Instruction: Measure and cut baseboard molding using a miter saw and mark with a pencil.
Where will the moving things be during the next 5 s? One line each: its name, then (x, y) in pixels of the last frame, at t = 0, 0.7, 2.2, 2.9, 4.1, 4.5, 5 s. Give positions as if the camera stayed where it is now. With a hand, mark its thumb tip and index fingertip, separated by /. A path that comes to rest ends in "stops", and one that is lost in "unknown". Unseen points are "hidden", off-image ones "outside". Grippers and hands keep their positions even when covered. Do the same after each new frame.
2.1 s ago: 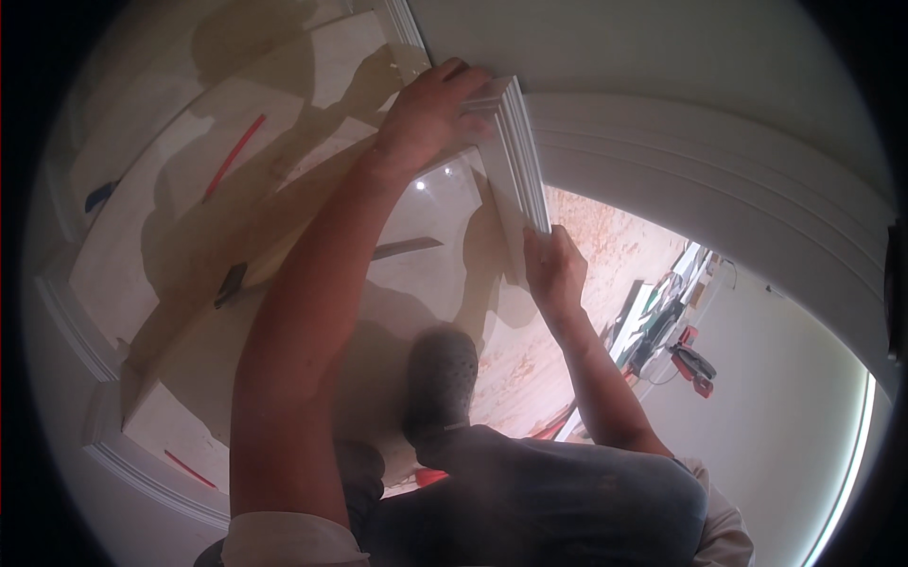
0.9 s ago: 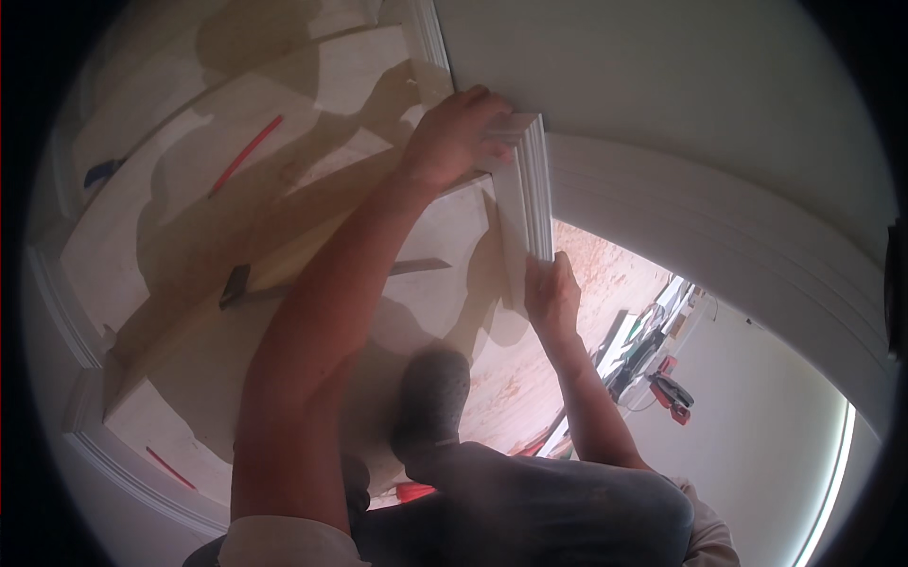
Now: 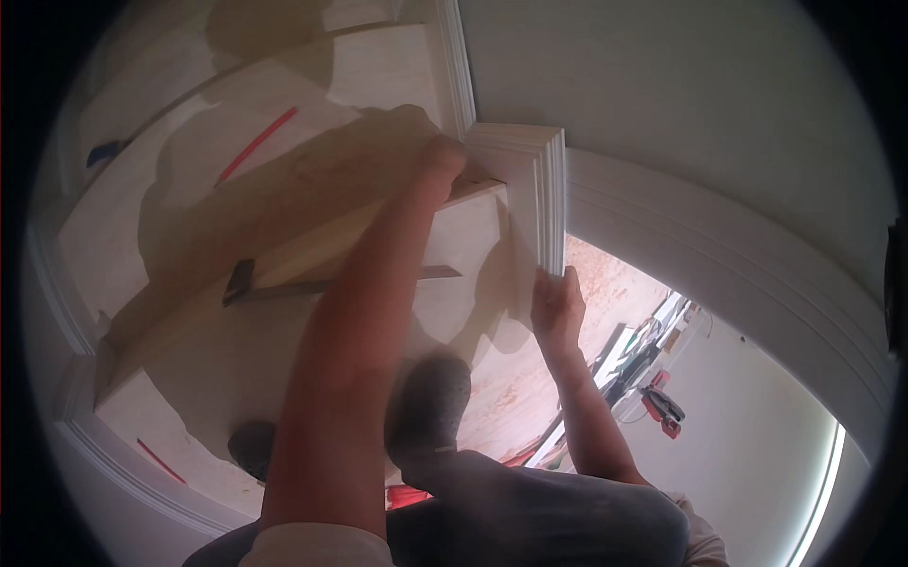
short white baseboard molding: (539, 206) (535, 208) (521, 192) (515, 188) (513, 224) (513, 224) (509, 217)
red carpenter pencil: (255, 145) (255, 145) (255, 145) (255, 145) (314, 111) (522, 287) (581, 325)
left hand: (453, 151)/(457, 156) (503, 120)/(498, 112) (526, 129)/(536, 113) (507, 93)/(517, 70) (293, 126)/(289, 114) (461, 279)/(482, 263) (530, 175)/(527, 117)
right hand: (540, 276)/(553, 281) (540, 273)/(553, 284) (525, 261)/(539, 266) (522, 253)/(534, 261) (476, 320)/(482, 304) (498, 285)/(461, 277) (557, 296)/(554, 294)

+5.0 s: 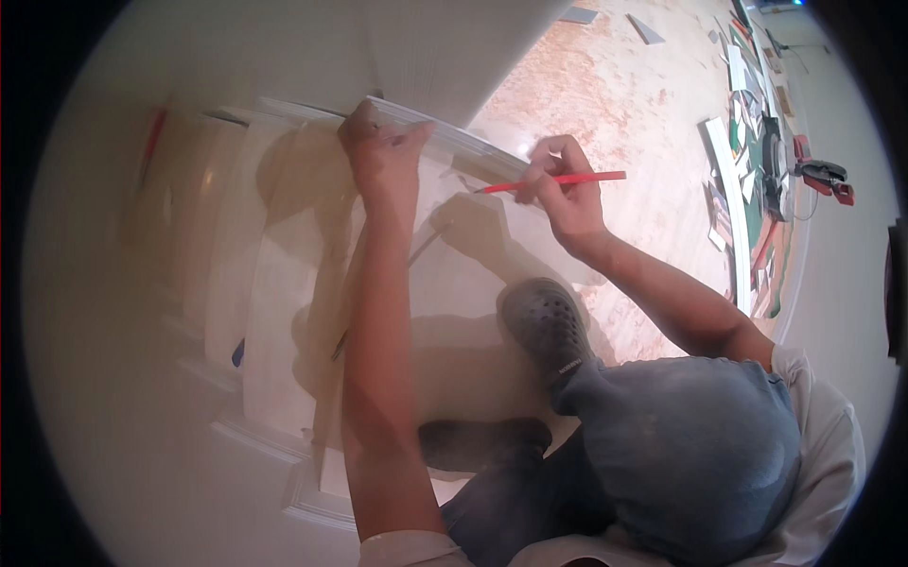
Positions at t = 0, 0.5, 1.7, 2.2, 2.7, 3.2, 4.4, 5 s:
red carpenter pencil: (556, 180) (533, 159) (535, 160) (535, 159) (533, 159) (550, 153) (507, 176) (509, 176)
right hand: (532, 173)/(530, 173) (498, 142)/(499, 143) (503, 141)/(501, 146) (503, 139)/(500, 144) (503, 139)/(501, 143) (520, 142)/(512, 143) (506, 156)/(509, 149) (507, 157)/(509, 150)

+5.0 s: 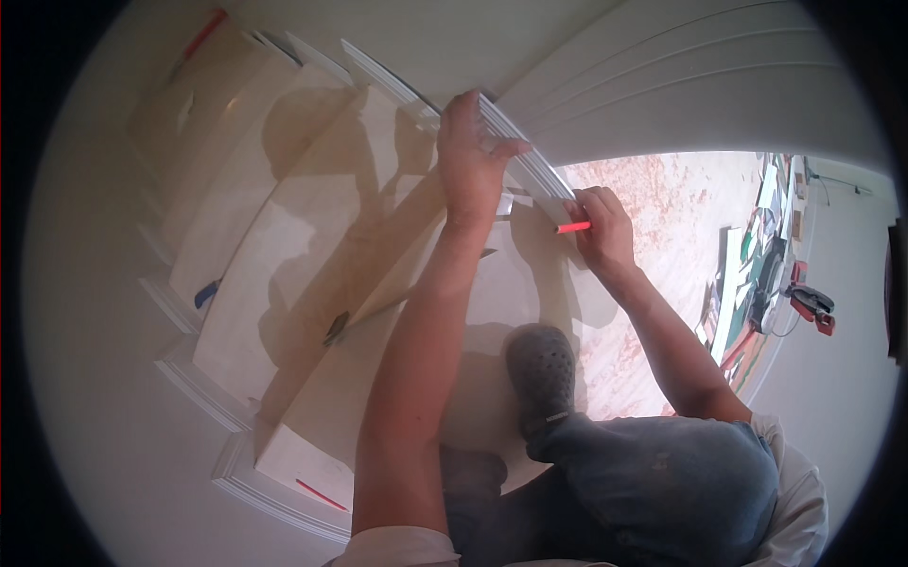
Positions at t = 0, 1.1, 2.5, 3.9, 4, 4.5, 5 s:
left hand: (522, 145)/(479, 93) (490, 132)/(475, 98) stops

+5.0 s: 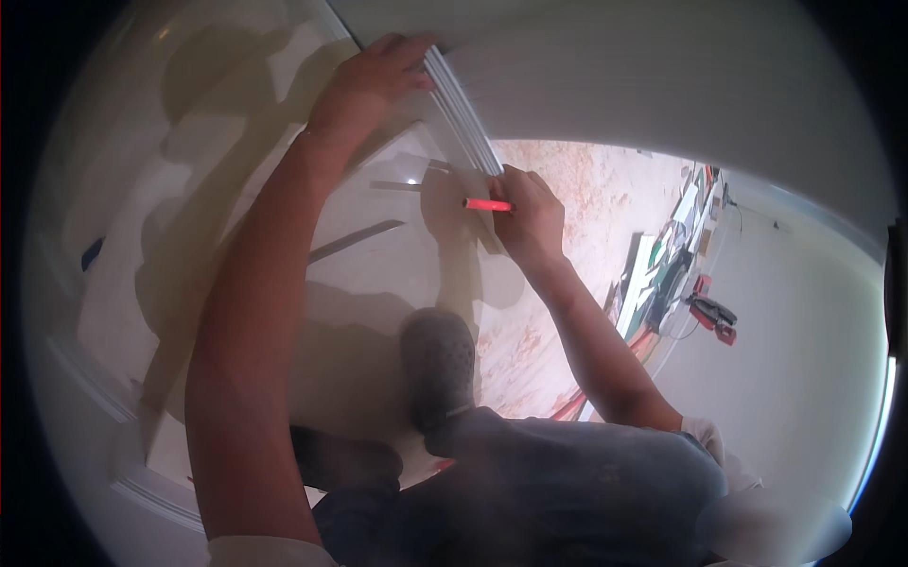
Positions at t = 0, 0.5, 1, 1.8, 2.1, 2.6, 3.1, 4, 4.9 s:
short white baseboard molding: (463, 139) (464, 149) (466, 148) (465, 148) (465, 147) (463, 146) (512, 268) (514, 283) (703, 258)
red carpenter pencil: (491, 206) (569, 215) (548, 204) (547, 203) (549, 205) (531, 239) (535, 326) (620, 331) (667, 276)
left hand: (427, 83)/(426, 41) (426, 79)/(421, 35) (426, 81)/(424, 35) (422, 77)/(423, 35) (424, 78)/(423, 34) (409, 78)/(409, 38) (374, 231)/(434, 209) (492, 282)/(491, 263) (750, 254)/(753, 253)
right hand: (495, 186)/(498, 175) (573, 180)/(526, 179) (519, 158)/(517, 163) (517, 160)/(515, 164) (517, 162)/(515, 165) (518, 200)/(526, 191) (536, 315)/(544, 311) (626, 339)/(627, 328) (663, 289)/(661, 288)

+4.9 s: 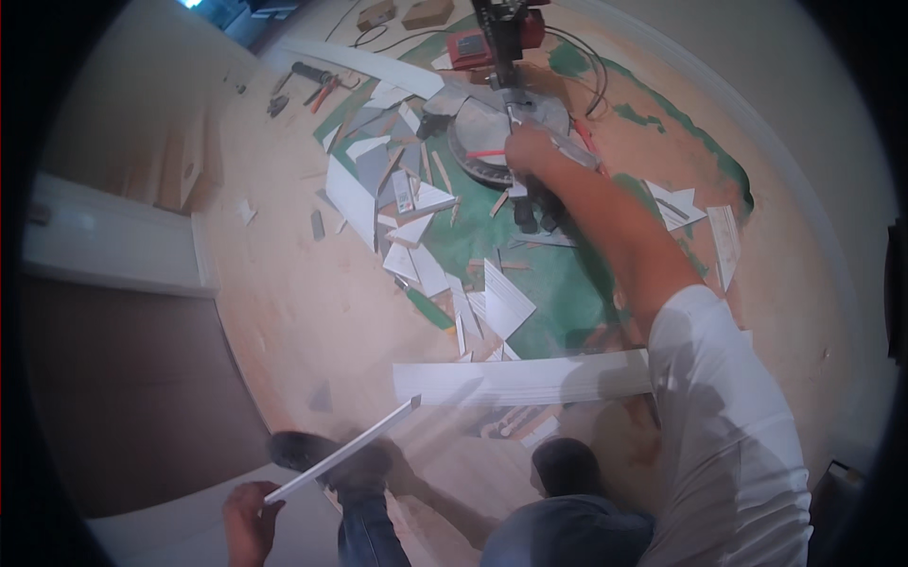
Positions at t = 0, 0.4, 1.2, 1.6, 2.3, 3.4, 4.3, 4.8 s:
short white baseboard molding: (345, 451) (367, 250) (523, 133) (532, 119) (535, 119) (534, 121) stops
red carpenter pencil: (491, 153) (554, 236) (574, 267) (643, 171) hidden hidden hidden hidden
small white triangular offcut: (567, 146) (567, 146) (604, 256) (627, 266) stops
left hand: (281, 507)/(272, 495) (286, 282)/(283, 267) (465, 112)/(467, 103) (488, 102)/(484, 89) stops
right hand: (517, 155)/(519, 150) (581, 233)/(581, 224) (587, 270)/(601, 265) (656, 172)/(647, 151) outside outside outside outside

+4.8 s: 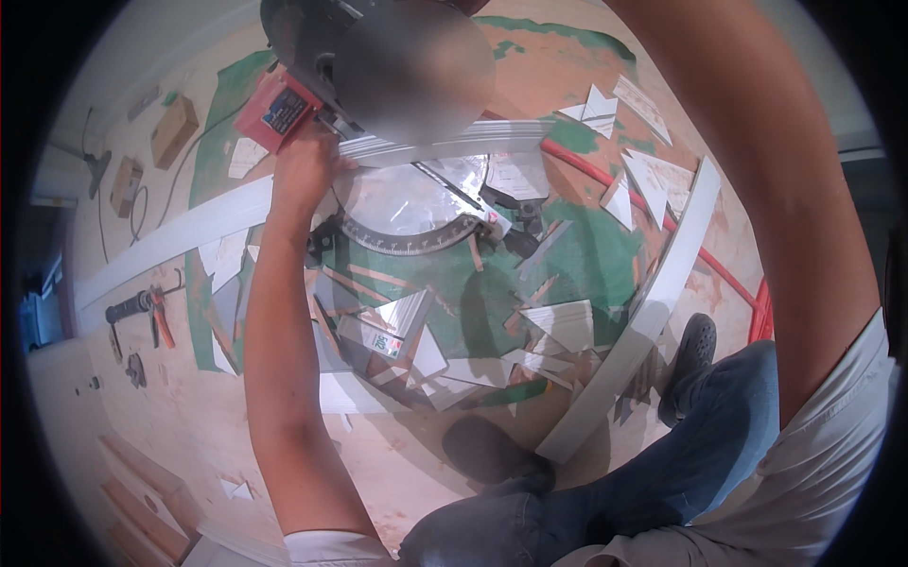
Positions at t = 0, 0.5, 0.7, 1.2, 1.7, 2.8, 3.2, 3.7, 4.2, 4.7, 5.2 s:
short white baseboard molding: (437, 143) (436, 148) (398, 145) (390, 147) (388, 150) (427, 193) (472, 315) (379, 335) (462, 371) (442, 373) (343, 267)
red carpenter pencil: hidden hidden hidden (564, 6) (561, 2) hidden hidden (523, 364) (548, 366) (515, 355) (537, 292)
red and silver miter saw: (404, 120) (408, 121) (413, 122) (414, 128) (414, 130) (394, 133) (389, 142) (389, 142) (389, 142) (389, 142) (378, 145)
left hand: (353, 162)/(331, 149) (352, 163)/(330, 150) (351, 163)/(328, 154) (346, 162)/(332, 155) (347, 161)/(334, 153) (345, 230)/(341, 217) (392, 376)/(388, 357) (513, 387)/(517, 369) (516, 424)/(513, 421) (374, 419)/(364, 412) (243, 323)/(234, 314)
right hand: outside outside outside (495, 3)/outside outside outside (635, 277)/(621, 231) (526, 402)/(530, 375) (554, 400)/(557, 377) (534, 347)/(520, 330) (528, 253)/(537, 245)

